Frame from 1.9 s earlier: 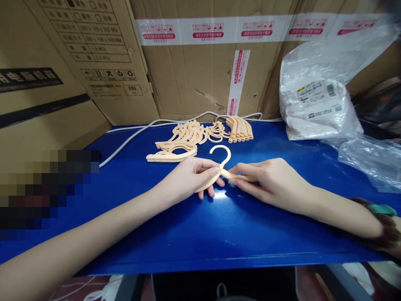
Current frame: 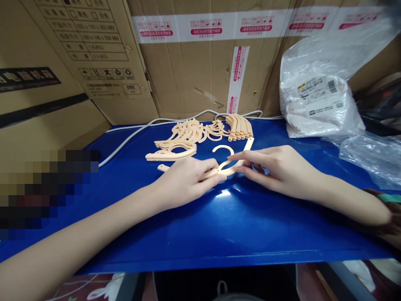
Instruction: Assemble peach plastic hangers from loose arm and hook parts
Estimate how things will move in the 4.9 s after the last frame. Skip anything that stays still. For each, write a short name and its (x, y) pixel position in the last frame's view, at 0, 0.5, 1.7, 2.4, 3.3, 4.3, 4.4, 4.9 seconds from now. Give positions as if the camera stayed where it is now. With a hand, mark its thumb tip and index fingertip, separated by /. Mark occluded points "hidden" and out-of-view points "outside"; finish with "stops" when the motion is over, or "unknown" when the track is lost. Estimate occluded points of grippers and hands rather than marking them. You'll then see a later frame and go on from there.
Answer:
peach plastic folding hanger: (220, 171) (222, 173) (242, 163) stops
small peach plastic hanger clip: hidden hidden hidden hidden (177, 128) (202, 118) (212, 142) (214, 167)
left hand: (225, 176)/(209, 183) (226, 182)/(213, 185) (218, 173)/(220, 172) (218, 174)/(222, 173) (181, 130)/(175, 129) (199, 123)/(201, 129) (213, 141)/(210, 153) (220, 168)/(216, 171)
right hand: (241, 169)/(230, 161) (239, 171)/(230, 167) (252, 154)/(244, 160) (251, 153)/(245, 159) (235, 171)/(232, 171) (233, 176)/(231, 177) stops

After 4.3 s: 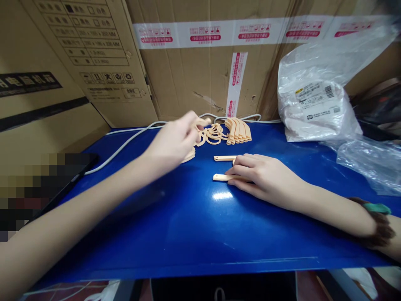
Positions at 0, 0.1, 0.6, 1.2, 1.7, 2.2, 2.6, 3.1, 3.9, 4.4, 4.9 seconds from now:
peach plastic folding hanger: (241, 168) (241, 168) (242, 169) (245, 165) (244, 162) (246, 155) (244, 164) (242, 169) stops
small peach plastic hanger clip: (200, 123) (211, 147) (212, 172) (208, 166) (207, 169) (207, 168) (207, 168) (207, 167) (212, 164) (212, 160) (210, 159)
left hand: (197, 128)/(200, 134) (211, 146)/(208, 157) (218, 172)/(214, 176) (217, 166)/(213, 173) (217, 169)/(212, 174) (215, 167)/(211, 174) (215, 167)/(212, 173) (215, 169)/(212, 175) (215, 160)/(218, 174) (217, 156)/(223, 168) (215, 158)/(216, 167)

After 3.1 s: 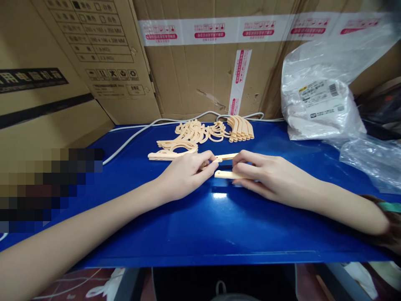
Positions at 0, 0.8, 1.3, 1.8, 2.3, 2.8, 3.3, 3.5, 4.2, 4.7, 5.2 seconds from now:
peach plastic folding hanger: (244, 165) (245, 164) (248, 163) (246, 164) (242, 165) (237, 165) (236, 192) (236, 201) (238, 176) (235, 178) (243, 175)
small peach plastic hanger clip: (210, 162) (215, 159) (215, 155) (213, 154) (211, 152) (207, 147) (217, 158) (218, 163) (211, 155) (205, 150) (214, 155)
left hand: (218, 164)/(215, 170) (219, 155)/(221, 169) (220, 151)/(226, 163) (219, 153)/(219, 162) (216, 154)/(212, 165) (213, 154)/(206, 160) (210, 162)/(223, 161) (213, 166)/(225, 162) (223, 168)/(210, 168) (220, 164)/(205, 162) (227, 170)/(211, 168)
right hand: (236, 181)/(235, 180) (235, 179)/(235, 181) (239, 177)/(235, 177) (235, 179)/(232, 177) (236, 185)/(228, 182) (236, 194)/(230, 191) (238, 248)/(237, 244) (237, 269)/(236, 262) (228, 203)/(228, 202) (230, 215)/(228, 211) (230, 205)/(221, 198)

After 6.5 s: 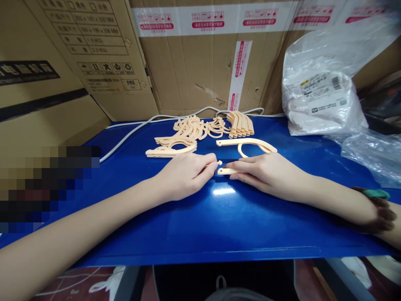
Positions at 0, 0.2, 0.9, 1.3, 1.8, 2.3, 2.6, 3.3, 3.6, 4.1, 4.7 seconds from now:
peach plastic folding hanger: (249, 156) (249, 154) (247, 153) (246, 156) (246, 155) (246, 157) (245, 158) (245, 156) (245, 156) (245, 157) (238, 159)
small peach plastic hanger clip: (211, 166) (211, 166) (213, 168) (213, 169) (213, 169) (213, 171) (212, 172) (210, 174) (210, 174) (209, 176) (209, 183)
left hand: (218, 164)/(210, 175) (217, 165)/(208, 176) (219, 173)/(207, 172) (221, 172)/(207, 171) (219, 173)/(207, 173) (216, 169)/(204, 173) (221, 174)/(204, 173) (219, 174)/(203, 176) (218, 174)/(202, 176) (216, 176)/(203, 179) (213, 187)/(205, 188)
right hand: (232, 177)/(225, 174) (232, 176)/(225, 172) (231, 173)/(227, 172) (231, 175)/(234, 178) (231, 175)/(233, 177) (231, 176)/(235, 180) (230, 176)/(233, 181) (231, 178)/(226, 176) (231, 177)/(226, 176) (232, 179)/(227, 177) (235, 183)/(226, 181)

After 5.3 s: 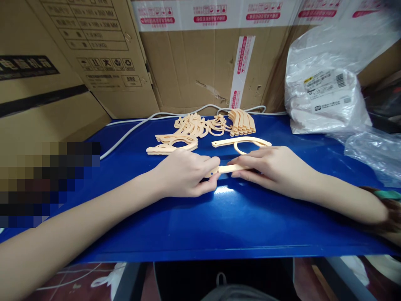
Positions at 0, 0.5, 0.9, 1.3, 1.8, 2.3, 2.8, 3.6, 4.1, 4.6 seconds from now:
peach plastic folding hanger: (244, 154) (239, 146) (237, 149) (237, 157) (238, 162) (242, 157) (242, 159) (244, 159) (243, 160) (242, 164)
small peach plastic hanger clip: (211, 173) (208, 165) (207, 165) (208, 176) (208, 189) (222, 165) (225, 163) (228, 167) (229, 166) (232, 169)
left hand: (214, 174)/(207, 177) (212, 166)/(203, 170) (210, 166)/(204, 169) (214, 179)/(205, 178) (207, 193)/(208, 192) (216, 177)/(222, 181) (220, 171)/(222, 175) (224, 182)/(219, 177) (222, 178)/(217, 174) (221, 177)/(220, 172)
right hand: (235, 175)/(231, 169) (250, 147)/(247, 148) (248, 143)/(244, 146) (245, 151)/(240, 158) (244, 155)/(236, 154) (249, 152)/(240, 148) (250, 153)/(241, 150) (249, 151)/(249, 152) (248, 155)/(247, 155) (248, 159)/(241, 159)

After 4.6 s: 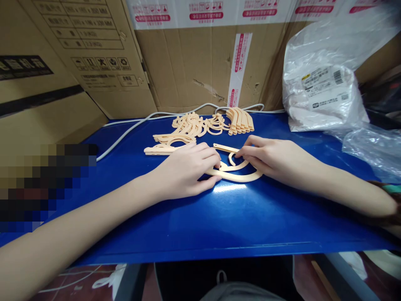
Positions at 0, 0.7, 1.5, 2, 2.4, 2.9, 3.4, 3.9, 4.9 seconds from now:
peach plastic folding hanger: (241, 163) (240, 163) (231, 169) (211, 172) (210, 170) (209, 169) stops
small peach plastic hanger clip: (230, 168) (227, 171) (217, 159) (215, 158) (218, 161) (218, 160) (217, 158) stops
left hand: (219, 176)/(219, 171) (220, 173)/(221, 174) (212, 162)/(214, 156) (214, 164)/(211, 159) (211, 162)/(213, 163) (208, 157)/(211, 160) (209, 156)/(209, 160) (219, 165)/(220, 168) (220, 168)/(220, 171)
right hand: (246, 157)/(239, 158) (247, 156)/(237, 158) (237, 170)/(232, 167) (238, 196)/(220, 184) (237, 166)/(233, 163) (237, 188)/(236, 188) (238, 187)/(231, 185) (234, 155)/(228, 152) (183, 120)/(184, 118)

